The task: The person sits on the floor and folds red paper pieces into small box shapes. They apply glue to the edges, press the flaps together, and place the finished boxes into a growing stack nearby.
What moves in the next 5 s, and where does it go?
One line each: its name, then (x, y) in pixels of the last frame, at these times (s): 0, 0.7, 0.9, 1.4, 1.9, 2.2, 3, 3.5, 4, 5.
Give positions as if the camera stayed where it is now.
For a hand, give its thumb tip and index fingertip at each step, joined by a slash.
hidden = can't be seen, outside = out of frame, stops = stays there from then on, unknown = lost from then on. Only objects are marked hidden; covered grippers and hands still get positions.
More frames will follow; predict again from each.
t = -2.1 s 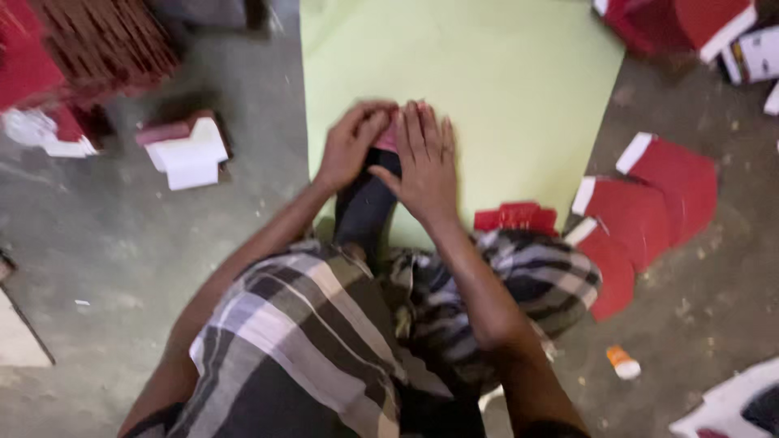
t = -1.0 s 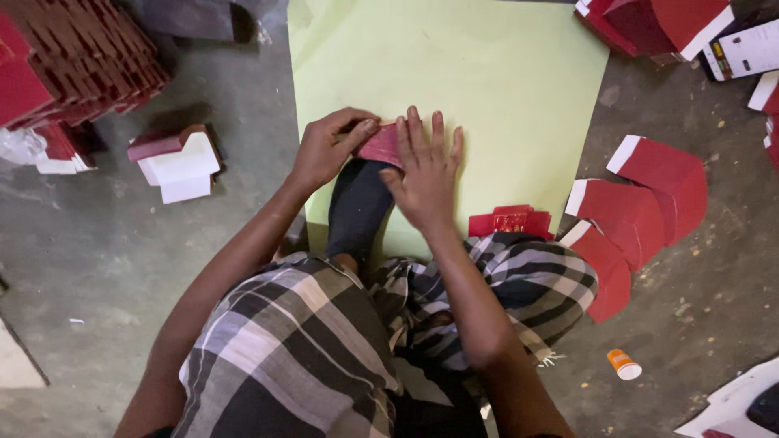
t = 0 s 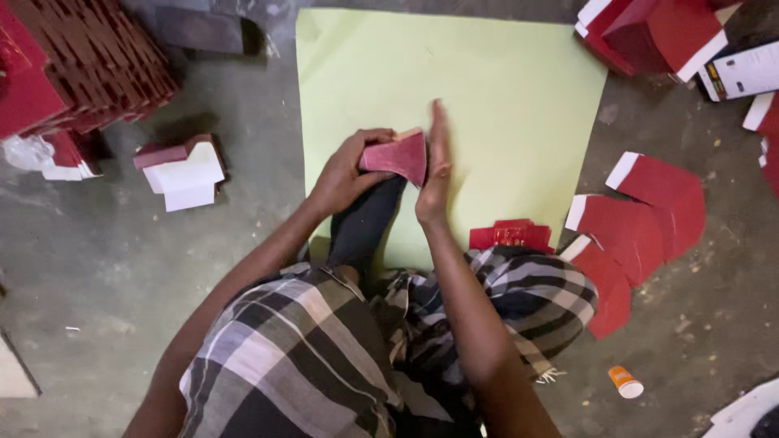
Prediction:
stack of red paper sleeves with white tab: (397, 157) (391, 108) (430, 173) (428, 210) (434, 186) (426, 176) (412, 159) (426, 155) (424, 156) (418, 150)
left hand: (391, 179)/(388, 138) (383, 117)/(373, 101) (415, 189)/(410, 156) (415, 224)/(432, 189) (416, 203)/(426, 188) (417, 193)/(425, 162) (411, 176)/(409, 133) (422, 177)/(427, 133) (420, 176)/(425, 131) (407, 180)/(406, 135)
right hand: (447, 169)/(441, 102) (416, 156)/(407, 132) (477, 139)/(449, 143) (437, 200)/(488, 156) (474, 182)/(508, 151) (473, 179)/(479, 159) (457, 169)/(452, 161) (467, 163)/(459, 159) (457, 160)/(455, 154) (461, 145)/(462, 131)

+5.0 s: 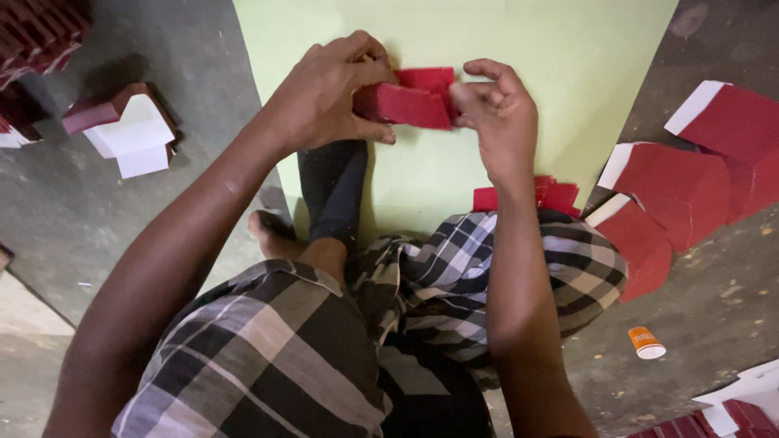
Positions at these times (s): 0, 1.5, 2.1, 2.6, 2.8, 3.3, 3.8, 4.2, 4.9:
left hand: (392, 143)/(389, 81) (420, 82)/(440, 92) (434, 85)/(448, 92) (394, 96)/(443, 97) (401, 96)/(440, 92) (377, 113)/(437, 88) (386, 92)/(443, 86) (390, 95)/(433, 86) (429, 52)/(417, 43)
right hand: (466, 89)/(469, 68) (463, 121)/(458, 100) (465, 134)/(464, 100) (460, 145)/(451, 114) (458, 141)/(450, 121) (459, 144)/(447, 112) (467, 146)/(454, 106) (461, 144)/(452, 118) (469, 116)/(471, 94)

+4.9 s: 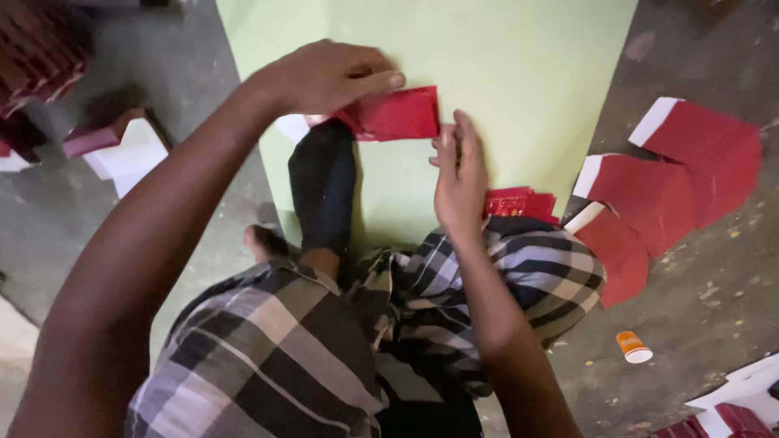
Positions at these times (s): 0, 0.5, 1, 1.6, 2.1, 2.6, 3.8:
stack of red paper sleeves with white tab: (387, 116) (379, 108) (374, 110) (343, 114) (346, 113) (338, 117) (359, 125)
left hand: (411, 85)/(402, 77) (366, 128)/(381, 51) (365, 161)/(363, 90) (340, 100)/(335, 67) (341, 93)/(337, 77) (336, 106)/(331, 80) (366, 147)/(349, 96)
right hand: (451, 139)/(452, 120) (423, 128)/(433, 107) (372, 168)/(443, 114) (369, 129)/(434, 65) (472, 143)/(492, 80) (343, 169)/(371, 88) (432, 87)/(368, 73)

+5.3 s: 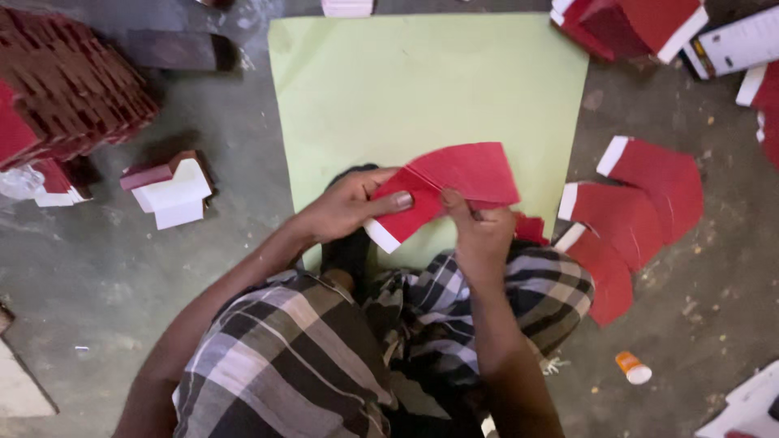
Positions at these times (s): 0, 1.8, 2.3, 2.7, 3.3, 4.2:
stack of red paper sleeves with white tab: (444, 185) (754, 189) (734, 186) (734, 181) (723, 162) (723, 162)
left hand: (410, 198)/(432, 182) outside (757, 177)/outside (764, 174)/outside (527, 124)/(535, 118) outside
right hand: (437, 186)/(441, 175) outside outside outside/(767, 199) (583, 240)/(577, 236) (416, 173)/(419, 153)

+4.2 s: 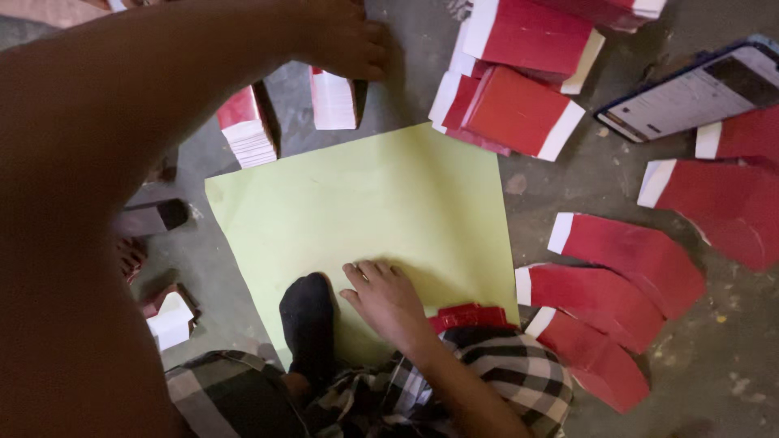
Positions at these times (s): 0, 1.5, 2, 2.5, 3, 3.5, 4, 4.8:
stack of red paper sleeves with white ends: (333, 75) (355, 306) (364, 300) (366, 308) (368, 300) (369, 300) (365, 269) (339, 299)
left hand: (371, 78)/(395, 77) (319, 334)/(337, 303) (326, 346)/(345, 320) (333, 338)/(349, 315) (323, 336)/(340, 315) (327, 326)/(336, 295) (332, 278)/(338, 260) (332, 334)/(330, 297)
right hand: (339, 291)/(346, 264) (355, 333)/(352, 326) (351, 336)/(355, 332) (353, 333)/(361, 329) (348, 324)/(359, 325) (366, 320)/(372, 316) (406, 305)/(403, 286) (399, 267)/(396, 262)

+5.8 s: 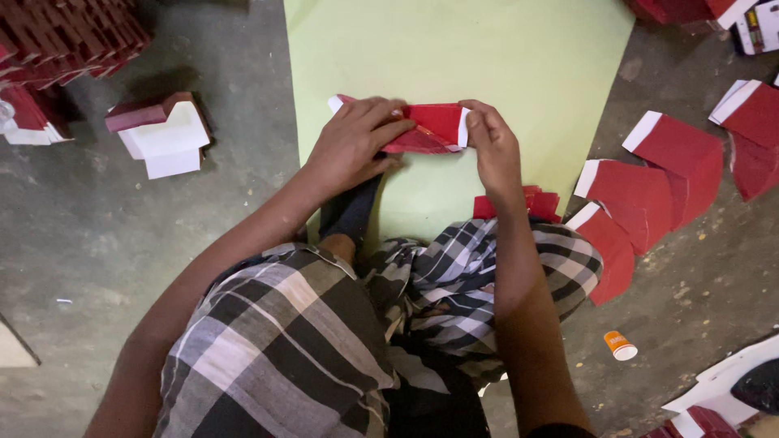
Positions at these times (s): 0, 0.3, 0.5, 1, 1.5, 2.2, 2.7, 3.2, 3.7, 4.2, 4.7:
right hand: (465, 118)/(462, 103) (453, 123)/(459, 113) (460, 119)/(460, 113) (449, 121)/(456, 110) (454, 120)/(458, 112) (446, 120)/(454, 107) (442, 127)/(448, 118) (439, 125)/(444, 113) (432, 127)/(439, 115) (435, 125)/(441, 115) (429, 123)/(437, 110)

